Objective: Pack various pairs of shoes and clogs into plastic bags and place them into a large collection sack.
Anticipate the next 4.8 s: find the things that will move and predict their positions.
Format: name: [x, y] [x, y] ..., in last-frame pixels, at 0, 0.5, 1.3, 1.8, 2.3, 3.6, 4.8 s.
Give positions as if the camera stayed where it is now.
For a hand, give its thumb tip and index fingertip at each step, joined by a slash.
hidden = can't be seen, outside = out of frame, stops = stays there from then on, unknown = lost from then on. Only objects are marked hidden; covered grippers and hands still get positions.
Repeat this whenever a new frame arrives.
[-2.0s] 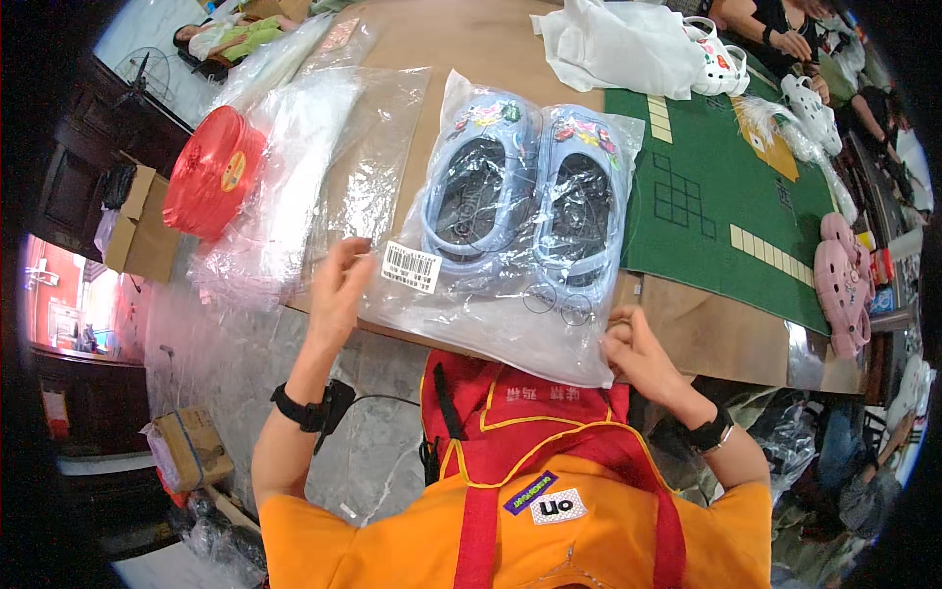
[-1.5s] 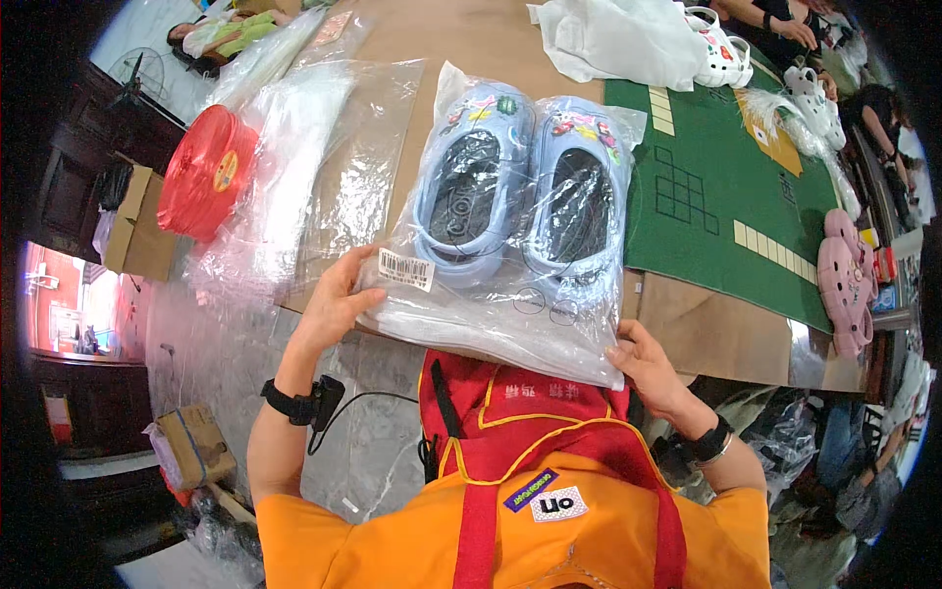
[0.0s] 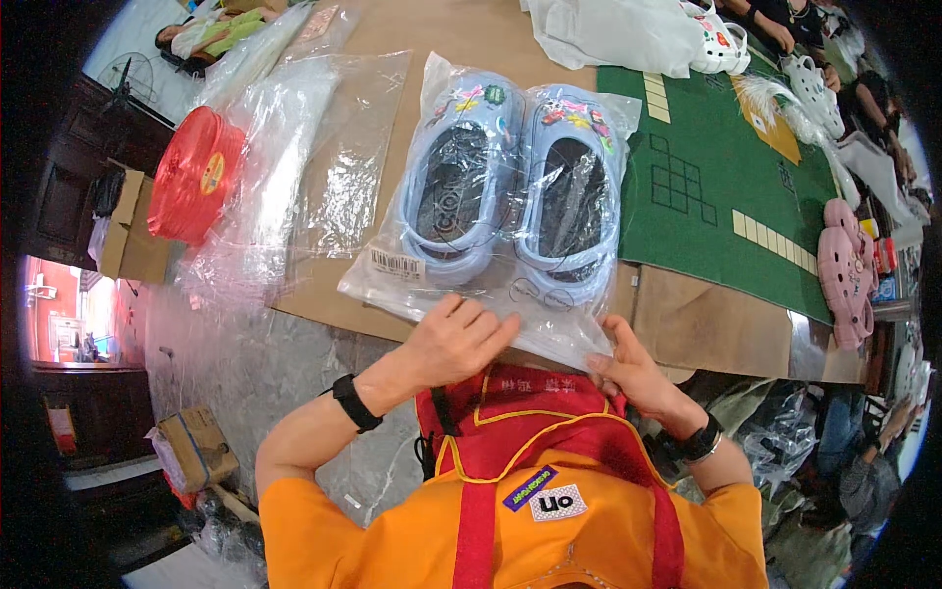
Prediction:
left hand: [492, 344]/[509, 320] [472, 350]/[486, 331] [480, 358]/[500, 340] [482, 349]/[491, 336] [556, 369]/[564, 356] [566, 381]/[569, 368] [563, 376]/[565, 365]

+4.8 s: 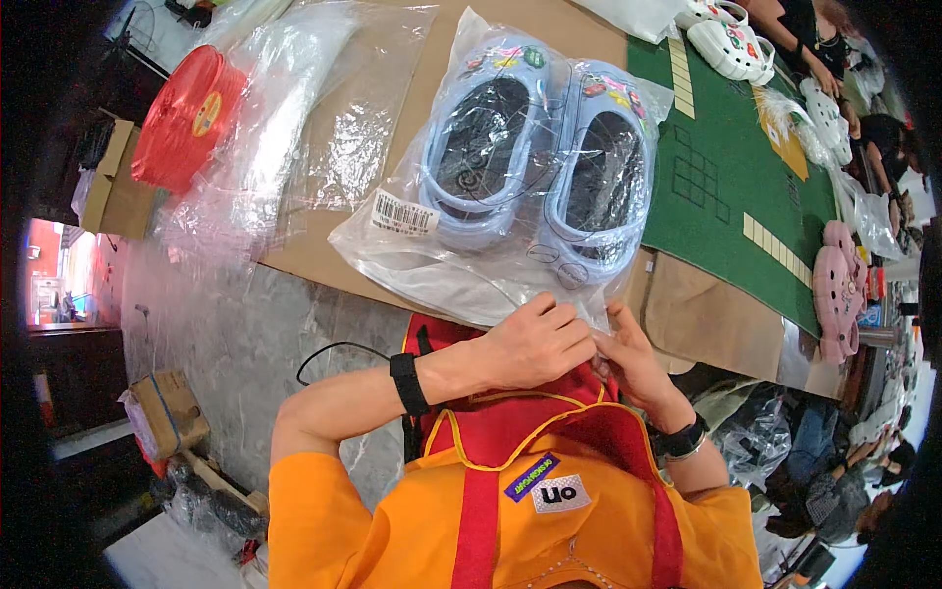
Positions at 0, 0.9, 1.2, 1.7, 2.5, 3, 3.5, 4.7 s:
light blue clogs in a clear bag: [527, 177] [532, 181] [527, 179] [536, 172] [536, 181] [543, 173] [628, 184] [757, 481]
left hand: [572, 357]/[574, 345] [480, 305]/[483, 297] [501, 314]/[506, 304] [438, 273]/[440, 264] [447, 161]/[426, 128] [460, 192]/[443, 135] [524, 221]/[524, 131] [712, 457]/[727, 445]
right hand: [594, 333]/[594, 305] [617, 352]/[615, 313] [618, 342]/[616, 308] [649, 320]/[641, 290] [657, 204]/[665, 177] [623, 214]/[643, 167] [695, 270]/[703, 218] [721, 511]/[719, 504]

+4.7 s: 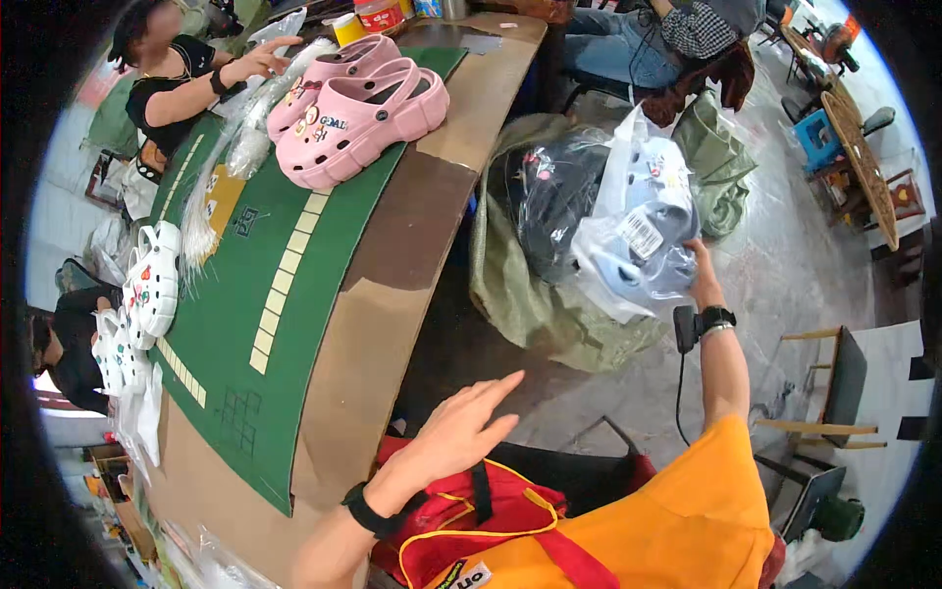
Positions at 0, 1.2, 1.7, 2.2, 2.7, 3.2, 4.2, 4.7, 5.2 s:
light blue clogs in a clear bag: [640, 221] [596, 250] [596, 250] [596, 250] [564, 267] [670, 280] [637, 290] stops
large green woven sack: [552, 294] [586, 299] [598, 334] [596, 342] [596, 327] [562, 312] [576, 312] [553, 289] [553, 282]
left hand: [515, 423]/[519, 372] [497, 337]/[491, 315] [498, 275]/[473, 268] [503, 286]/[492, 269] [517, 309]/[516, 309] [575, 334]/[579, 328] [505, 389]/[507, 387] [495, 364]/[492, 362] [447, 367]/[450, 364]
right hand: [691, 246]/[684, 240] [687, 241]/[684, 224] [622, 425]/[608, 414] [643, 379]/[630, 374] [567, 241]/[569, 230] [606, 296]/[579, 279] [515, 169]/[511, 169] [534, 118]/[541, 84] [628, 122]/[622, 109]

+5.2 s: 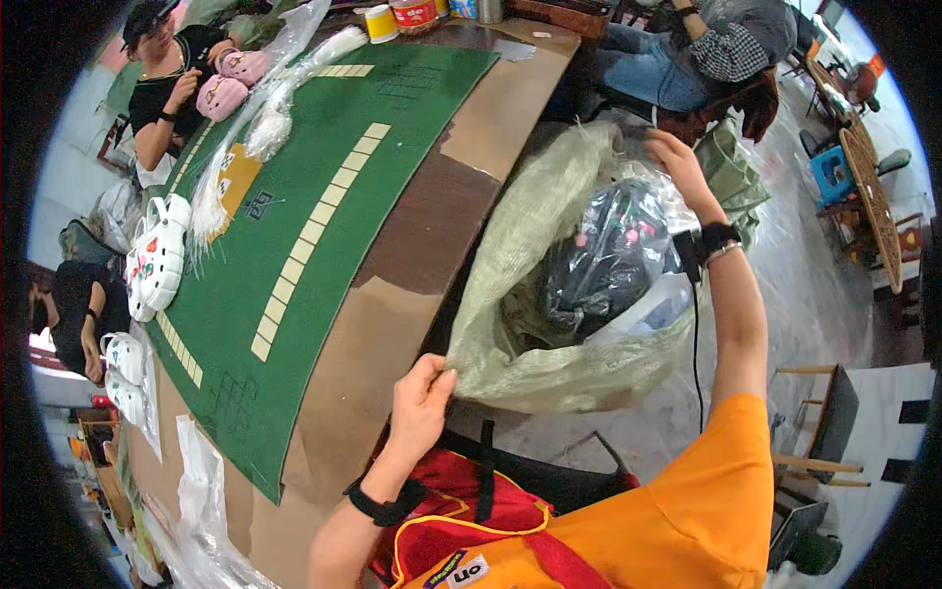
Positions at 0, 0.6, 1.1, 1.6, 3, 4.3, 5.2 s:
large green woven sack: [567, 302] [593, 296] [616, 309] [616, 312] [600, 299] [594, 275] [596, 288]
left hand: [451, 373]/[454, 371] [468, 385]/[466, 381] [477, 433]/[475, 427] [475, 382]/[481, 383] [375, 278]/[385, 279] [430, 310]/[445, 314] [446, 379]/[458, 368]
right hand: [654, 143]/[648, 129] [728, 230]/[721, 229] [754, 279]/[731, 268] [739, 248]/[737, 247] [688, 302]/[666, 297] [667, 244]/[671, 236] [644, 351]/[634, 336]

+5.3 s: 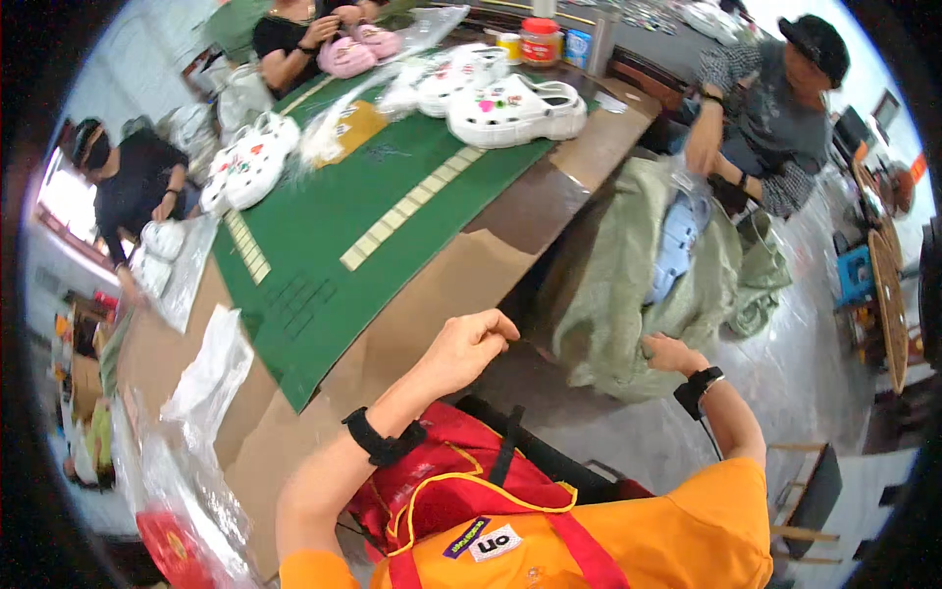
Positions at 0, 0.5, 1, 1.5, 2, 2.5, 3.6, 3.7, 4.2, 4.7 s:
large green woven sack: [636, 302] [582, 313] stops
white plastic bag with cut-out handle: [210, 375] [210, 375] [215, 387] [228, 399] [233, 385] [198, 353] [196, 412] [200, 414] [150, 396] [161, 422]
left hand: [501, 337]/[509, 334] [327, 429]/[334, 416] [232, 434]/[220, 417] [250, 412]/[235, 395] [172, 415]/[174, 408] [129, 472]/[113, 460] [221, 446]/[220, 448] [213, 445]/[215, 450] [222, 435]/[206, 412] [187, 510]/[166, 512]
right hand: [649, 361]/[640, 343] [593, 300]/[596, 287] [340, 383]/[327, 371] [306, 399]/[285, 375] [304, 313]/[298, 294] [311, 259]/[304, 243] [303, 373]/[277, 332] [307, 361]/[272, 336] [194, 434]/[154, 433] [198, 385]/[179, 386]

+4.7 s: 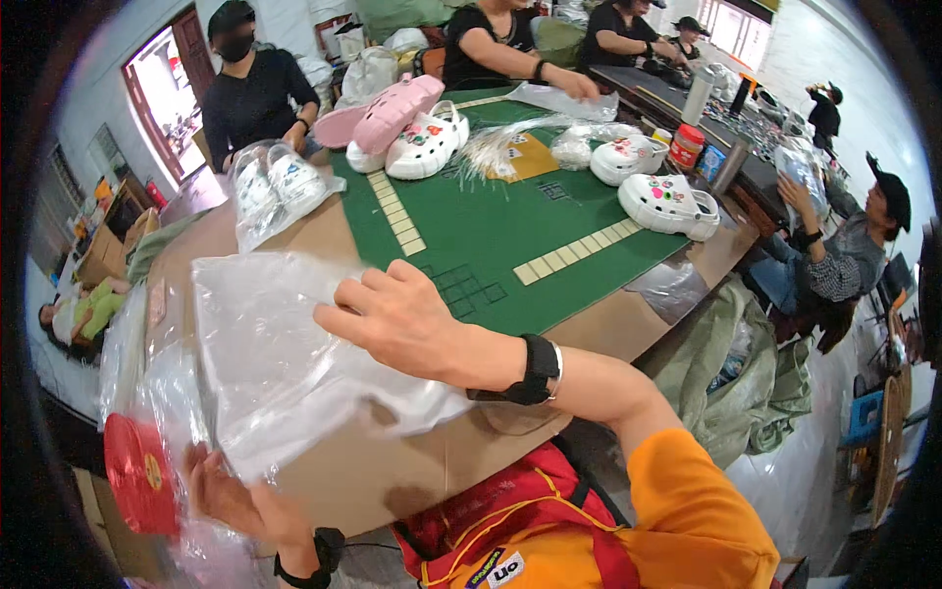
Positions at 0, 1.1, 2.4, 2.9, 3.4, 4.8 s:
white plastic bag with cut-out handle: [302, 353] [278, 440] [362, 365] [369, 352] stops
clear plastic bag with shoe outline print: hidden hidden [643, 193] [638, 184] [536, 250] [236, 223]
left hand: [248, 466]/[208, 458] [302, 442]/[305, 409] [288, 488]/[298, 458] [299, 501]/[304, 482] [452, 359]/[426, 307] [300, 305]/[301, 284]
right hand: [354, 329]/[329, 320] [453, 358]/[414, 371] [443, 407]/[423, 395] [621, 246]/[628, 213] [498, 368]/[487, 343] [533, 260]/[495, 268]

